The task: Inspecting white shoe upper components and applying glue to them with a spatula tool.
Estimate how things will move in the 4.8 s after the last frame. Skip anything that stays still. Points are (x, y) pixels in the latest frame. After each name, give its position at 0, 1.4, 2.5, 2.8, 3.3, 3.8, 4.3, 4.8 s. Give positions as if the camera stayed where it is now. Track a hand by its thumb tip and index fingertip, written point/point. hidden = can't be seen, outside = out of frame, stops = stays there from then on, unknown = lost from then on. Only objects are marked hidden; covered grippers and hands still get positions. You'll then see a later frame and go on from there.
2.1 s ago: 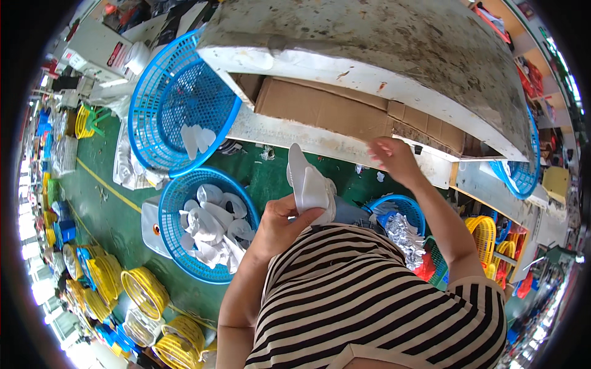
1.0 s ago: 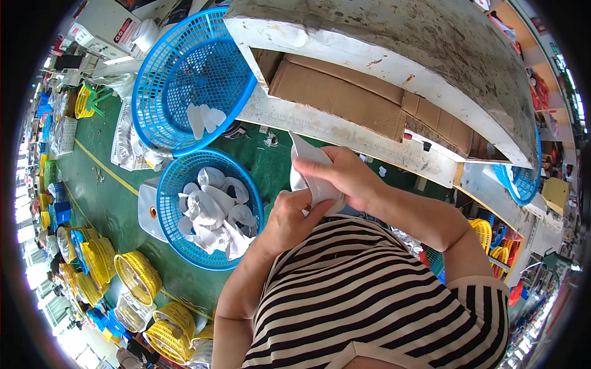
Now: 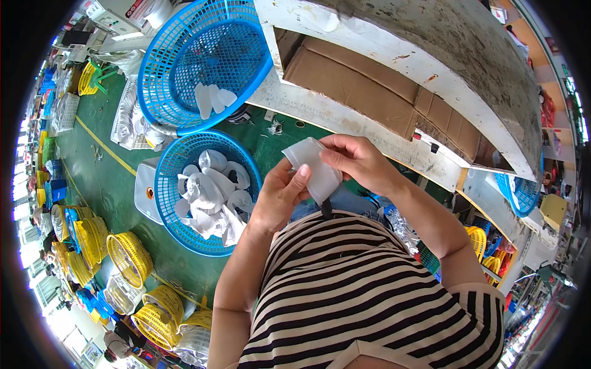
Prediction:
white shoe upper: (313, 169) (278, 179) (280, 206) (233, 199) (254, 210) (220, 204) (200, 183) (207, 200)
left hand: (303, 164)/(314, 154) (251, 176)/(250, 153) (229, 229)/(252, 223) (221, 217)/(232, 202) (238, 233)/(246, 216) (215, 240)/(213, 215) (192, 244)/(184, 214) (231, 231)/(224, 214)
right hand: (325, 152)/(318, 155) (280, 172)/(275, 153) (270, 136)/(283, 154) (271, 148)/(270, 145) (254, 178)/(253, 176) (255, 185)/(249, 210) (201, 145)/(197, 156) (190, 133)/(194, 168)

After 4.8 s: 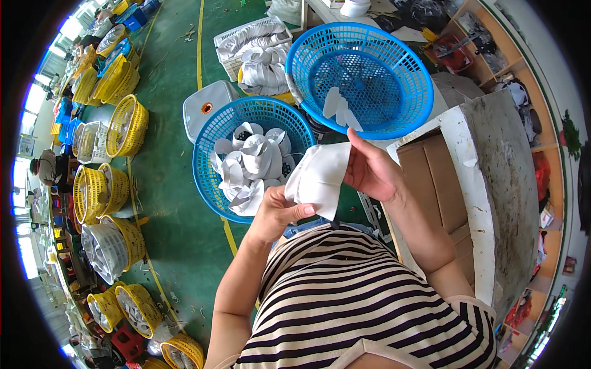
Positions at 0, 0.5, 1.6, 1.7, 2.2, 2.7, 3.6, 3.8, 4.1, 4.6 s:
white shoe upper: (319, 177) (301, 175) (306, 216) (306, 218) (278, 202) (228, 172) (240, 279) (273, 305) (271, 313) (244, 318)
blue basket of shoe uppers: (253, 159) (253, 159) (253, 159) (253, 159) (253, 159) (253, 159) (256, 160) (252, 161) (236, 165) (153, 207)
left hand: (314, 213)/(317, 198) (297, 201)/(300, 182) (276, 203)/(291, 199) (273, 209)/(289, 203) (264, 199)/(272, 190) (232, 192)/(239, 185) (236, 289)/(239, 288) (260, 314)/(263, 313) (266, 324)/(267, 323) (241, 326)/(243, 326)
right hand: (356, 129)/(334, 150) (323, 175)/(314, 176) (318, 211)/(315, 213) (318, 217)/(312, 211) (305, 198)/(296, 192) (242, 175)/(236, 169) (311, 168)/(318, 169) (304, 176)/(304, 177) (269, 181)/(270, 182) (214, 199)/(215, 200)

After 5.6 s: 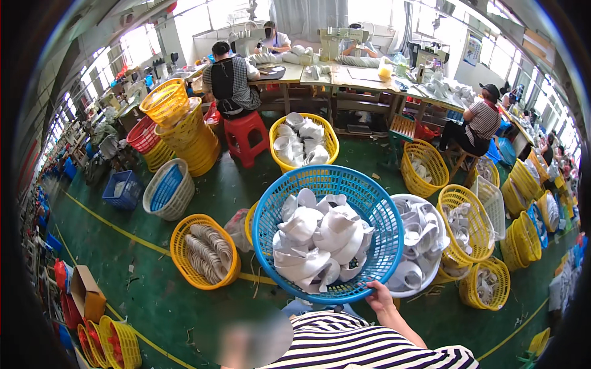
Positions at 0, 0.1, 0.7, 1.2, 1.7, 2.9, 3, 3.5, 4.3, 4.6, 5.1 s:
white shoe upper: hidden hidden (274, 262) (293, 208) (298, 103) hidden hidden hidden hidden hidden hidden
blue basket of shoe uppers: (328, 234) (324, 214) (306, 127) (306, 125) (306, 108) stops
left hand: (236, 332)/(234, 332) (228, 303)/(228, 303) (265, 257)/(264, 259) (279, 207)/(279, 209) (294, 105)/(293, 106) (348, 85)/(349, 84) (354, 82)/(355, 81) (359, 83)/(358, 82) (366, 87)/(364, 86) (362, 93)/(360, 93) (348, 92)/(345, 94)
right hand: (367, 286)/(369, 281) (365, 266)/(366, 263) (337, 148)/(338, 148) (336, 141)/(337, 145) (368, 152)/(367, 156) (389, 98)/(388, 100) (394, 92)/(393, 94) (406, 90)/(411, 92) (415, 93)/(415, 93) (409, 85)/(408, 85) (366, 83)/(364, 85)

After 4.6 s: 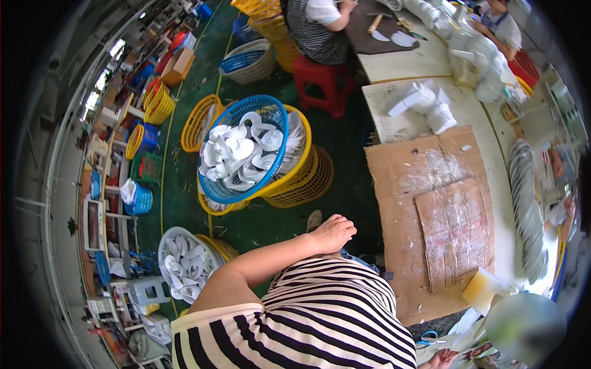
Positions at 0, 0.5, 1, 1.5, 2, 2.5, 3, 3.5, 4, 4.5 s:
plastic glue pot: (483, 291) (483, 291) (483, 291) (483, 291) (483, 291) (487, 282) (496, 275) (491, 280) (486, 279) (483, 275)
white cone-shaped glue pot cap: (494, 310) (494, 310) (494, 310) (494, 310) (494, 310) (474, 285) (478, 285) (470, 294) (462, 315) (511, 287)
white crescent piece: hidden (384, 242) (332, 204) (395, 281) (442, 239) (434, 228) (438, 242) stops
white crescent piece: hidden (380, 240) (317, 194) (400, 253) (434, 220) (426, 207) (425, 238) (497, 286) (493, 282) (507, 241)
left hand: (348, 239)/(351, 234) (291, 200)/(296, 195) (306, 200)/(310, 199) (390, 249)/(392, 250) (425, 224)/(424, 223) (418, 213)/(416, 213) (423, 233)/(420, 234) (495, 277)/(496, 277) (490, 275)/(490, 273) (501, 243)/(501, 245)
right hand: (456, 351)/(455, 350) (384, 250)/(385, 244) (324, 206)/(328, 208) (403, 286)/(403, 281) (466, 306)/(478, 316) (483, 297)/(492, 278) (465, 292)/(482, 278) (474, 282)/(470, 285) (459, 325)/(451, 324) (517, 283)/(515, 283)

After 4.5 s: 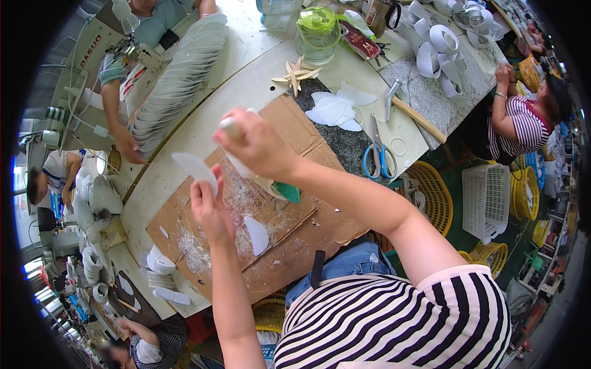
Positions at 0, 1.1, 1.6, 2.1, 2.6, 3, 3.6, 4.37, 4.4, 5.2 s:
green glue spatula: (287, 192) (287, 192) (290, 195) (294, 208) (261, 228) (252, 229) (236, 239) (278, 215) (279, 215) (260, 230)
white crescent piece: (196, 171) (292, 263) (232, 248) (219, 254) (224, 251) (223, 255) (229, 261) (241, 249) (241, 248) (251, 236)
white crescent piece: hidden (304, 221) (232, 252) stops
left hand: (203, 183)/(207, 172) (292, 268)/(293, 264) (239, 256)/(243, 255) (234, 254)/(232, 255) (231, 257)/(231, 257) (236, 263)/(236, 258) (252, 272)/(247, 269) (258, 261)/(256, 259) (257, 260)/(256, 259) (272, 261)/(268, 261)
right hand: (221, 135)/(229, 123) (317, 231)/(318, 224) (293, 205)/(292, 195) (295, 200)/(297, 201) (264, 228)/(263, 224) (254, 222)/(257, 221) (248, 246)/(245, 243) (284, 212)/(284, 210) (285, 212)/(285, 209) (280, 238)/(267, 238)

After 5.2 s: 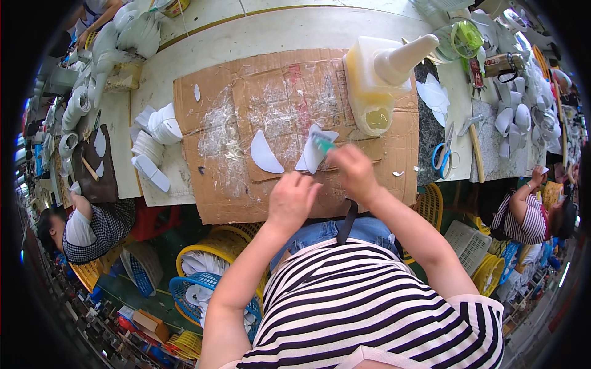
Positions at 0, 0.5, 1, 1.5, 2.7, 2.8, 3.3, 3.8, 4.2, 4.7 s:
green glue spatula: (326, 146) (328, 152) (337, 162) (403, 126) (329, 134) (323, 166) (347, 153) (348, 153) (355, 154) (362, 152)
white crescent piece: (264, 154) (264, 153) (270, 159) (266, 156) (313, 149) (313, 145) (315, 145) (316, 146) (313, 140) (305, 142)
left hand: (312, 184)/(308, 182) (266, 156)/(248, 142) (261, 152)/(258, 149) (257, 146)/(252, 140) (280, 144)/(286, 133) (289, 142)/(295, 132) (305, 145)/(305, 129) (311, 149)/(310, 132) (319, 174)/(322, 160) (289, 150)/(282, 140)
right hand: (338, 165)/(330, 157) (340, 165)/(338, 158) (347, 162)/(346, 157) (407, 125)/(407, 126) (333, 146)/(332, 141) (328, 162)/(326, 156) (354, 156)/(354, 152) (356, 154)/(356, 149) (362, 155)/(363, 152) (370, 153)/(370, 151)

